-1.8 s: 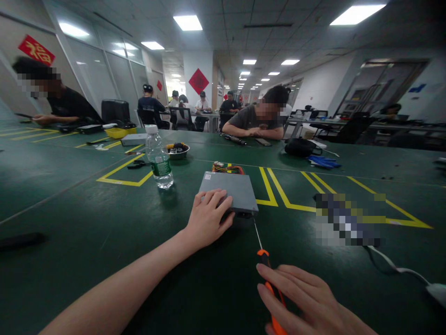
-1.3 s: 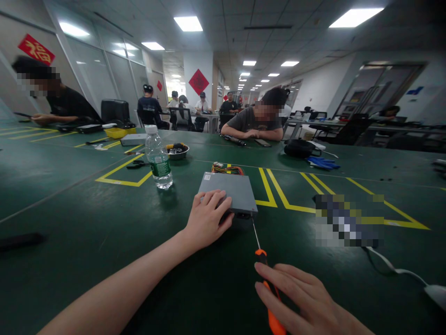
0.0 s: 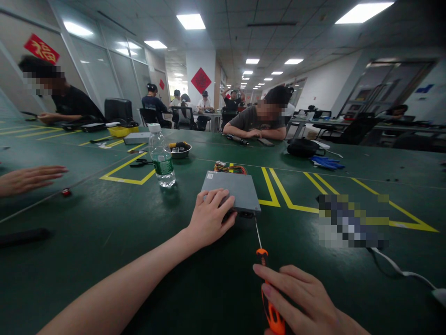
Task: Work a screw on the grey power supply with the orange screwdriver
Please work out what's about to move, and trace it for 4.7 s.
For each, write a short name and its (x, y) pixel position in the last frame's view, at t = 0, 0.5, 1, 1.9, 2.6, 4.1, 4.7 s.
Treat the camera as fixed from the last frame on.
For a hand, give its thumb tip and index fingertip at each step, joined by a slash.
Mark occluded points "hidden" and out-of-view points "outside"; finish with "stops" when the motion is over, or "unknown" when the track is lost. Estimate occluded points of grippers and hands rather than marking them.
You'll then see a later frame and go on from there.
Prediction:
right hand: (273, 334)/(260, 293) (274, 322)/(269, 297) (273, 322)/(267, 296) (270, 324)/(258, 295) outside/(260, 293) (274, 333)/(257, 293) (272, 327)/(259, 297)

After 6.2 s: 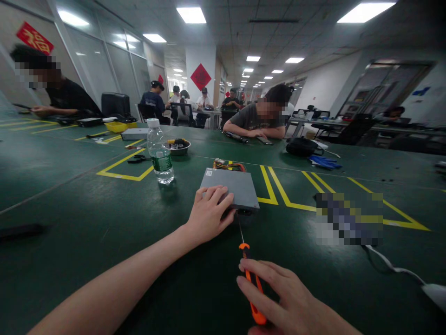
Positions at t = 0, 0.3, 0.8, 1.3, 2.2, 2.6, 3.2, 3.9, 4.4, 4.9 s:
right hand: (255, 330)/(240, 285) (248, 322)/(237, 291) (244, 323)/(234, 294) (249, 325)/(236, 297) (252, 322)/(240, 293) (250, 323)/(242, 292) (252, 322)/(239, 294) (251, 323)/(244, 298) (250, 322)/(244, 291) (249, 321)/(244, 293)

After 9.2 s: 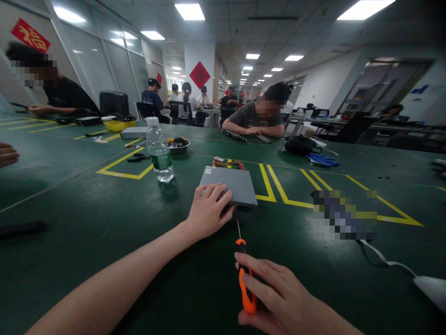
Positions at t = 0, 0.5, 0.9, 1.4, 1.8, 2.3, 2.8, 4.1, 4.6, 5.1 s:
orange and black screwdriver: (242, 251) (243, 252) (242, 251) (259, 259) (265, 253) (265, 252) stops
right hand: (247, 313)/(239, 280) (252, 314)/(241, 278) (247, 319)/(239, 278) (270, 326)/(254, 289) (274, 317)/(260, 281) (275, 317)/(261, 278) (270, 321)/(262, 279) (271, 312)/(254, 283) (271, 312)/(254, 282) (273, 316)/(260, 281)

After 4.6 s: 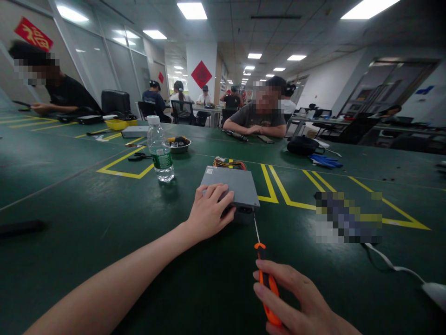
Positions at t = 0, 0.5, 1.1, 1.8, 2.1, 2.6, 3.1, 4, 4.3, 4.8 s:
orange and black screwdriver: (262, 256) (264, 255) (263, 255) (266, 257) (264, 257) (264, 256) (262, 257) (263, 258) (264, 258) (250, 256)
right hand: (275, 318)/(256, 287) (277, 323)/(262, 286) (274, 322)/(259, 291) (275, 320)/(267, 287) (274, 322)/(261, 286) (273, 329)/(265, 284) (267, 323)/(265, 285) (266, 326)/(255, 286) (272, 326)/(265, 288) (257, 322)/(249, 283)

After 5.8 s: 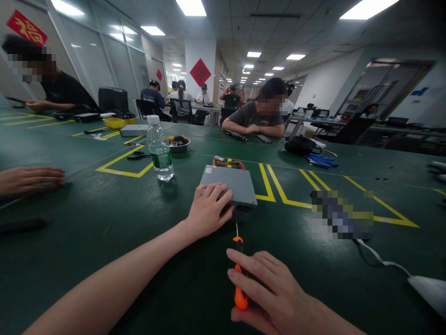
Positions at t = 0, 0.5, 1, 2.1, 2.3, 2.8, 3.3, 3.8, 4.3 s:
right hand: (238, 311)/(230, 276) (248, 308)/(233, 280) (246, 309)/(232, 281) (250, 308)/(237, 284) (245, 304)/(241, 289) (247, 310)/(242, 288) stops

